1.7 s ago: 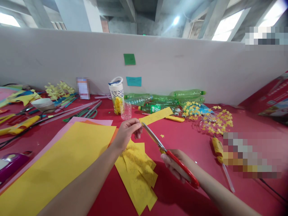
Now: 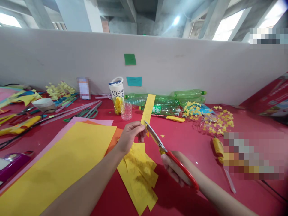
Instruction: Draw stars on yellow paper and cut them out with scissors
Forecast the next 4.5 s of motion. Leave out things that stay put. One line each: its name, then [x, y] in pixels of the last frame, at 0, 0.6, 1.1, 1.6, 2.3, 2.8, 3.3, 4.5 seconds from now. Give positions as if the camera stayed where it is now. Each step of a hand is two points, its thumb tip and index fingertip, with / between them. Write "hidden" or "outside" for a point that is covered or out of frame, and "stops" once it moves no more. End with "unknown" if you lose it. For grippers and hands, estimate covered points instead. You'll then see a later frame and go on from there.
yellow paper strip: [148, 110] [160, 125] [159, 130] [160, 129] [158, 134] [157, 135] [156, 135] [161, 134]
left hand: [145, 126]/[146, 133] [141, 124]/[142, 128] [142, 125]/[143, 129] stops

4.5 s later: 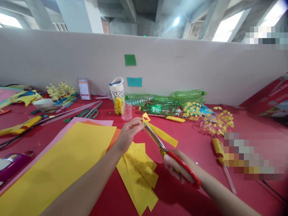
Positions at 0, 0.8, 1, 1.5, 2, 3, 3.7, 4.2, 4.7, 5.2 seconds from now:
red-handled scissors: [166, 151] [167, 151] [166, 151] [164, 151] [165, 151] [180, 139] [193, 133] [180, 140] [171, 141] [168, 150]
yellow paper strip: [162, 134] [161, 137] [162, 134] [161, 124] [162, 124] [167, 148] [176, 138] [163, 148] [146, 130] [145, 132]
small yellow paper star: hidden hidden hidden hidden hidden [154, 140] [165, 144] stops
left hand: [143, 125]/[143, 131] [143, 126]/[141, 133] [143, 125]/[143, 132] [145, 125]/[145, 134] [145, 125]/[145, 133] [156, 136]/[152, 143] [165, 139]/[163, 136] [162, 144]/[166, 145] [145, 127]/[144, 132] [143, 126]/[142, 132]
right hand: [163, 156]/[169, 169] [161, 155]/[171, 169] [162, 155]/[168, 167] [161, 154]/[166, 169] [160, 155]/[167, 169] [169, 146]/[174, 147] [178, 137]/[181, 138] [169, 146]/[173, 147] [167, 150]/[175, 156] [164, 156]/[170, 165]

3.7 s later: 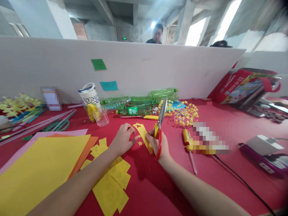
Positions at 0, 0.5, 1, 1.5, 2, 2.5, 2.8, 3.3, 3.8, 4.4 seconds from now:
red-handled scissors: [159, 129] [148, 138] [139, 140] [136, 149] [135, 149] [135, 149] [135, 149] [136, 150] [136, 149] [134, 150]
yellow paper strip: [145, 137] [132, 149] [114, 134] [112, 137] [111, 137] [112, 136] [111, 137] [111, 138] [113, 137] [117, 137]
left hand: [138, 139]/[136, 137] [131, 145]/[136, 145] [113, 131]/[111, 137] [110, 131]/[109, 137] [110, 130]/[111, 137] [110, 130]/[112, 136] [110, 130]/[112, 136] [110, 130]/[111, 136] [111, 131]/[109, 138] [112, 131]/[113, 138]
right hand: [147, 135]/[151, 136] [138, 145]/[142, 145] [134, 150]/[143, 153] [130, 156]/[138, 163] [129, 154]/[137, 164] [130, 155]/[138, 165] [131, 154]/[140, 165] [132, 154]/[140, 164] [131, 155]/[140, 164] [128, 155]/[137, 167]

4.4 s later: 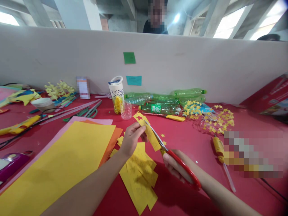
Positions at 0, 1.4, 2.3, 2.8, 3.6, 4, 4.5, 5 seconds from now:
yellow paper strip: [149, 133] [141, 128] [139, 122] stops
left hand: [145, 127]/[145, 133] [144, 123]/[141, 129] [142, 122]/[147, 130] [142, 124]/[145, 131] stops

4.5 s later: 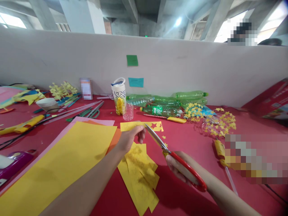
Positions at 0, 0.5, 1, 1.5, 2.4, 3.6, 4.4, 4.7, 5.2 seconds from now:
yellow paper strip: [141, 125] [142, 125] [144, 129] [144, 128] [147, 131] [145, 132] [148, 128] [146, 129] [142, 126]
left hand: [142, 126]/[145, 134] [142, 125]/[146, 133] [149, 128]/[154, 137] [150, 128]/[154, 134] [147, 125]/[148, 127] [146, 125]/[146, 128] [160, 141]/[157, 149] [154, 132]/[152, 134] [147, 126]/[151, 135]
right hand: [166, 156]/[174, 171] [165, 155]/[172, 168] [164, 155]/[166, 170] [164, 154]/[170, 168] [164, 153]/[169, 165] [163, 154]/[172, 168] [167, 152]/[171, 166] [163, 153]/[170, 165] [160, 157]/[170, 167]

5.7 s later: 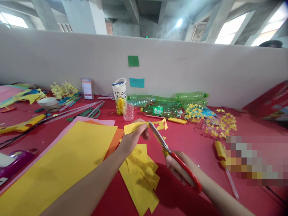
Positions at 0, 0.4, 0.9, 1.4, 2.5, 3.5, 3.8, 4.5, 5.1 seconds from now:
yellow paper strip: [142, 125] [142, 124] [142, 126] [143, 125] [142, 119] [143, 119] [142, 119] [141, 121] [144, 124]
left hand: [146, 124]/[148, 133] [145, 124]/[148, 134] [146, 125]/[148, 134] [146, 125]/[149, 135] [144, 123]/[145, 126] [143, 123]/[144, 127] [143, 123]/[144, 127] [145, 124]/[147, 131] [148, 127]/[151, 135]

